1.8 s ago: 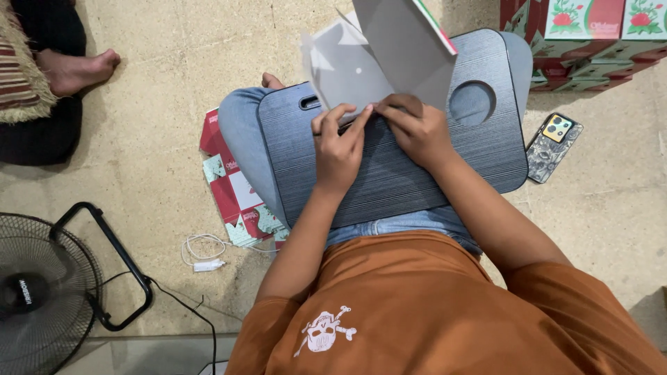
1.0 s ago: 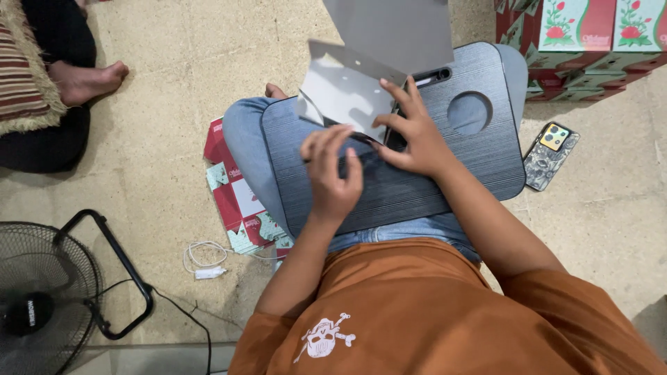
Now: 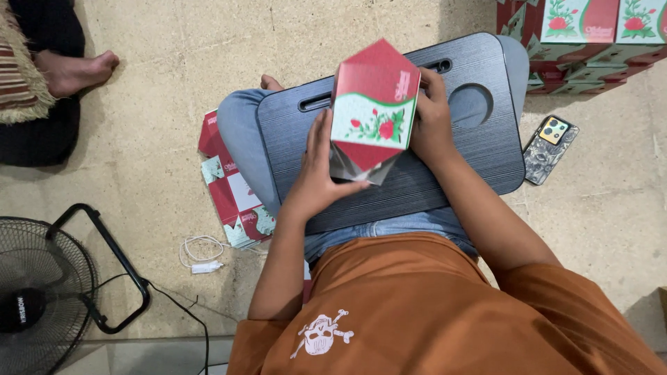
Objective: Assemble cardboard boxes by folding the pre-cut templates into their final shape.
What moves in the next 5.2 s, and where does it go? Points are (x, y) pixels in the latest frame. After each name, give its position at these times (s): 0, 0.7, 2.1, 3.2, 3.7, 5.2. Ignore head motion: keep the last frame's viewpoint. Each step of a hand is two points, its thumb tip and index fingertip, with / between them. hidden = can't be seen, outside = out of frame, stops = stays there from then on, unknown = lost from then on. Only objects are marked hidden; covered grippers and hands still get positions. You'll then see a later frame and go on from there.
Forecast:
red and green floral cardboard box: (373, 109) (352, 96) (332, 104) (362, 95) (332, 95) (324, 91)
left hand: (369, 185)/(326, 111) (315, 131)/(304, 97) (296, 154)/(327, 136) (362, 160)/(377, 141) (353, 143)/(362, 139) (352, 125)/(355, 102)
right hand: (388, 102)/(400, 79) (386, 121)/(381, 120) (392, 121)/(388, 119) (406, 107)/(404, 125) (411, 115)/(401, 131) (374, 127)/(383, 121)

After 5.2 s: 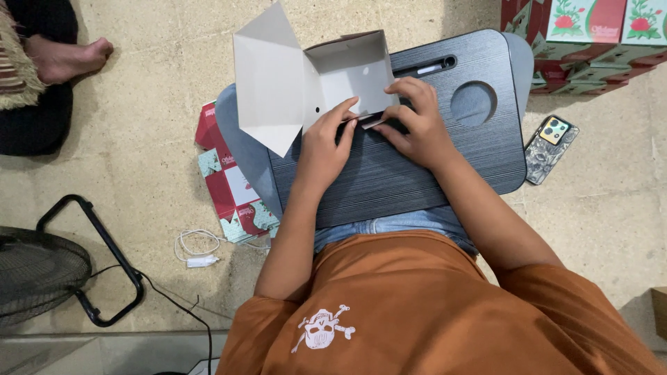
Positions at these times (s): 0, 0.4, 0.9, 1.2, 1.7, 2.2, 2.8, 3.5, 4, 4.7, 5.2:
red and green floral cardboard box: (325, 83) (330, 78) (327, 79) (330, 80) (328, 87) (324, 91) (323, 82) (326, 81) (333, 81) (375, 125) (377, 109)
left hand: (353, 120)/(357, 96) (355, 119)/(356, 90) (359, 129)/(351, 82) (345, 138)/(368, 94) (302, 150)/(330, 119) (342, 129)/(334, 130) (341, 118)/(351, 102) (351, 117)/(352, 109) (364, 131)/(372, 105) (344, 157)/(354, 142) (330, 96)/(342, 85)
right hand: (376, 122)/(385, 116) (390, 103)/(403, 106) (376, 114)/(365, 103) (388, 109)/(373, 96) (387, 107)/(384, 106) (384, 109)/(385, 109) (381, 112)/(381, 112) (380, 111)/(384, 111) (373, 126)/(377, 123) (406, 107)/(405, 82) (420, 81)/(418, 90)

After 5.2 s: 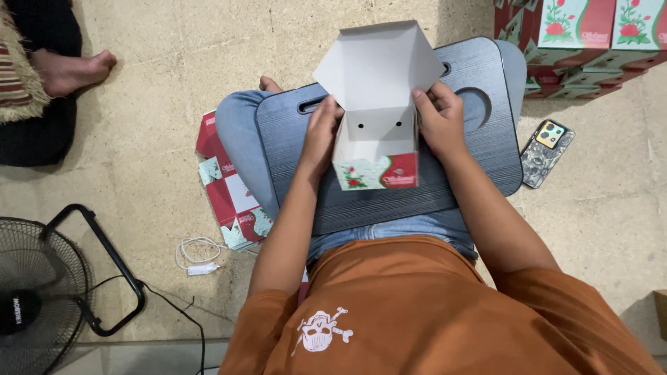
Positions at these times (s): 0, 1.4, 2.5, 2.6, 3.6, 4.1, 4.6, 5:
red and green floral cardboard box: (376, 117) (362, 122) (373, 147) (371, 148) (372, 147) (372, 148) (370, 150) (366, 154)
left hand: (330, 104)/(341, 93) (323, 93)/(328, 84) (338, 92)/(344, 100) (336, 88)/(339, 77) (346, 95)/(340, 80) (338, 90)/(336, 83) (349, 93)/(350, 98) (352, 92)/(352, 96)
right hand: (417, 88)/(416, 97) (374, 99)/(378, 92) (384, 69)/(382, 82) (385, 70)/(384, 87) (386, 67)/(378, 52) (375, 77)/(374, 77) (362, 96)/(368, 97) (365, 93)/(366, 99)

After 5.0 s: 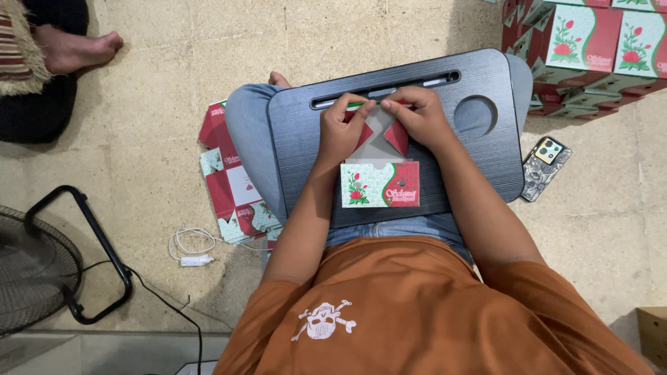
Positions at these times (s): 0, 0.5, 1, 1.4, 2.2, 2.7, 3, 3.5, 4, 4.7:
red and green floral cardboard box: (379, 162) (387, 150) (388, 155) (398, 131) (392, 133) (378, 123) (402, 84) (388, 72) (368, 72) (373, 81)
left hand: (372, 99)/(371, 103) (345, 94)/(350, 107) (342, 93)/(348, 118) (377, 113)/(351, 67) (357, 105)/(352, 75) (342, 93)/(326, 69) (317, 115)/(331, 67) (383, 124)/(307, 77) (370, 122)/(319, 77) (369, 124)/(358, 99)
right hand: (383, 102)/(382, 107) (402, 80)/(399, 100) (412, 79)/(410, 104) (434, 71)/(429, 58) (437, 79)/(422, 51) (404, 95)/(429, 42) (434, 73)/(454, 55) (423, 78)/(449, 56) (401, 101)/(407, 63) (418, 120)/(400, 76)

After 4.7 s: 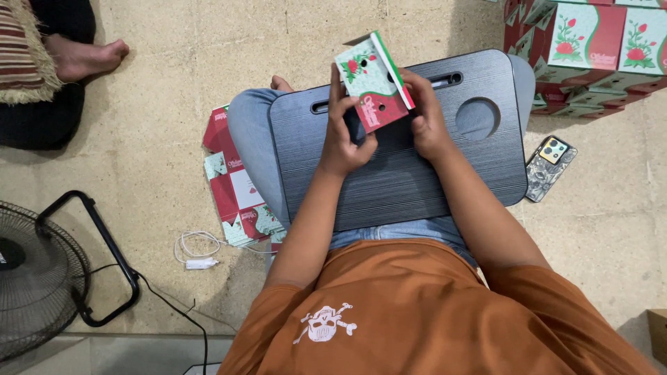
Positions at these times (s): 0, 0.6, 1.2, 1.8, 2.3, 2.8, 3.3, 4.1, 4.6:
red and green floral cardboard box: (373, 83) (373, 95) (385, 104) (389, 102) (390, 100) (392, 102) (390, 104) (389, 115) (382, 111)
left hand: (370, 126)/(358, 101) (394, 146)/(333, 88) (397, 153)/(371, 103) (394, 150)/(364, 104) (406, 151)/(369, 95) (404, 152)/(371, 94) (405, 154)/(367, 95) (398, 167)/(359, 116) (397, 164)/(359, 110)
right hand: (419, 121)/(400, 78) (412, 115)/(414, 76) (436, 99)/(426, 96) (440, 98)/(427, 96) (429, 93)/(421, 93) (429, 93)/(417, 98) (420, 98)/(417, 94) (427, 119)/(405, 119) (418, 123)/(402, 105)

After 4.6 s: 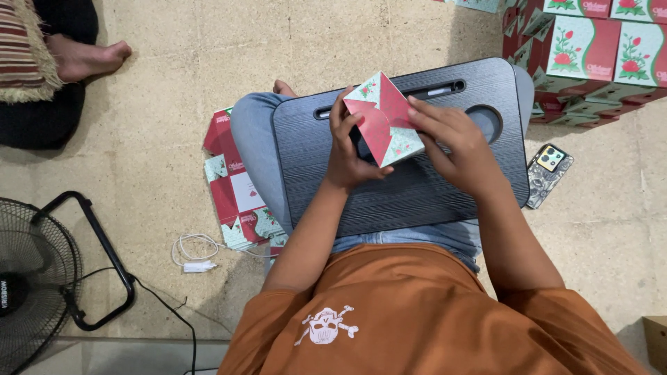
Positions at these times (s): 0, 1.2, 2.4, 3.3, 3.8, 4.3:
red and green floral cardboard box: (384, 119) (350, 123) (370, 122) (383, 103) (364, 100) (386, 112)
left hand: (397, 171)/(361, 117) (337, 134)/(328, 91) (345, 115)/(351, 115) (342, 153)/(351, 99) (338, 129)/(328, 102) (355, 116)/(331, 78)
right hand: (419, 131)/(404, 113) (387, 161)/(369, 113) (410, 120)/(418, 94) (395, 132)/(414, 104) (405, 142)/(397, 105) (408, 121)/(431, 66)

